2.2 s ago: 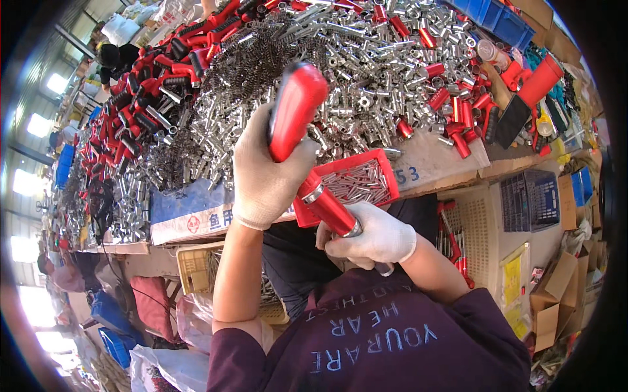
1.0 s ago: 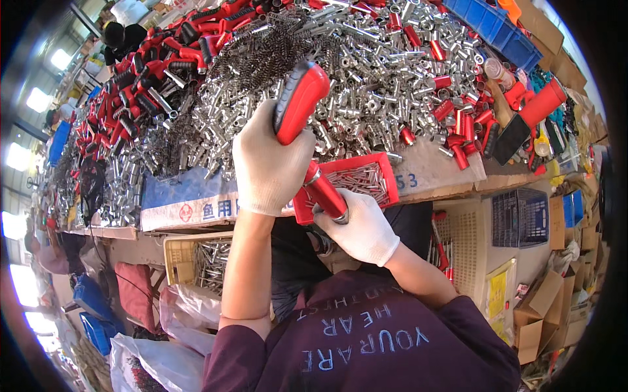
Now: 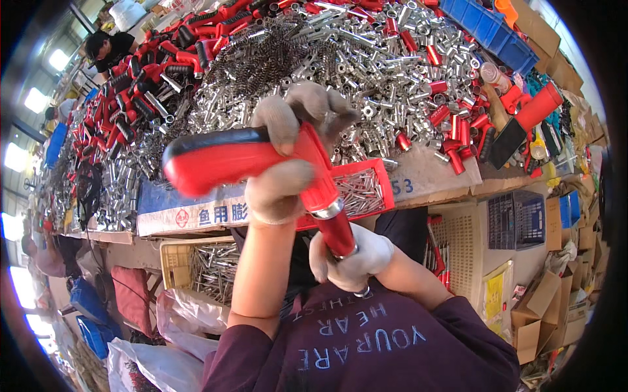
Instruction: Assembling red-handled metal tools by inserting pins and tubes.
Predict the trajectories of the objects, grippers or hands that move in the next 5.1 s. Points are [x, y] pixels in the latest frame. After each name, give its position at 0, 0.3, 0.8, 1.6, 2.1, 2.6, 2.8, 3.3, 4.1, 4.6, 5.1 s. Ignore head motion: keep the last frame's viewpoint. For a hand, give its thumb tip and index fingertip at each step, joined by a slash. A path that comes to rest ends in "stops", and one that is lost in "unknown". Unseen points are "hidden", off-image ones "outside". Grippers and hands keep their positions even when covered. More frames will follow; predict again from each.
red-handled metal tool: [320, 194] [330, 165] [310, 183] [334, 166] [332, 182] [323, 179] [335, 175] [340, 165] [396, 170] [392, 176] [406, 168]
left hand: [310, 168]/[284, 145] [271, 182]/[293, 94] [304, 136]/[271, 141] [302, 111]/[303, 84] [304, 105]/[356, 107] [288, 93]/[345, 101] [347, 99]/[355, 101] [351, 82]/[361, 98] [543, 250]/[543, 225] [545, 299]/[549, 282] [467, 308]/[467, 298]
right hand: [329, 277]/[315, 273] [331, 233]/[322, 229] [323, 220]/[330, 205] [338, 239]/[323, 231] [355, 243]/[343, 252] [322, 246]/[334, 257] [322, 222]/[315, 222] [354, 224]/[348, 261] [374, 208]/[377, 228] [374, 213]/[380, 234] [389, 204]/[396, 223]

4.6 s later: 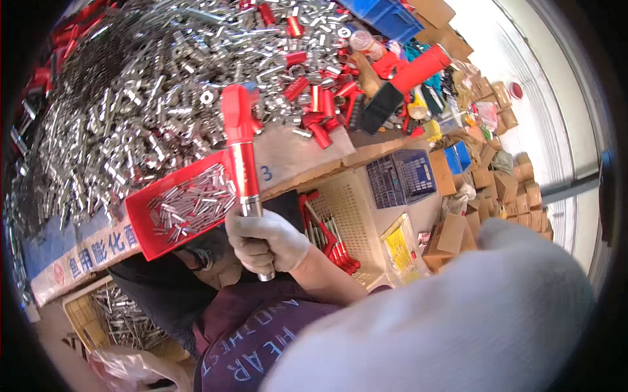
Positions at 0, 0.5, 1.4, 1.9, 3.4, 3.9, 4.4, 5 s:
red-handled metal tool: [244, 167] [262, 153] [247, 183] [242, 190] [245, 185] [246, 186] [277, 199] [267, 168]
small metal plunger rod: hidden hidden [107, 197] [144, 214] [162, 200] hidden hidden hidden
short silver metal tube cap: hidden hidden hidden hidden hidden [146, 231] [173, 227] hidden
left hand: [482, 273]/[479, 251] [382, 313]/[376, 299] [111, 207]/[99, 193] [149, 223]/[138, 208] unknown
right hand: [231, 217]/[247, 238] [249, 200]/[263, 219] [216, 183]/[194, 172] [214, 205]/[195, 197] [220, 184]/[202, 172] [224, 193]/[202, 184] [247, 210]/[237, 184] [266, 163]/[251, 148]

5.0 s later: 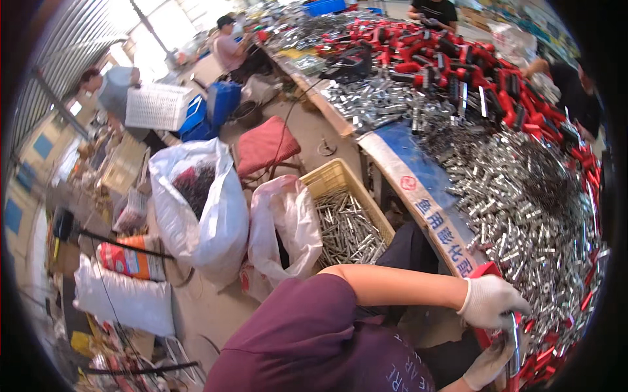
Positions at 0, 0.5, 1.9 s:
red-handled metal tool: [515, 348] [517, 346] [429, 339]
left hand: [492, 332]/[522, 310] [484, 352]/[494, 336] [437, 277]/[440, 274]
right hand: [510, 345]/[517, 330] [522, 339]/[520, 327] [426, 342]/[426, 348]

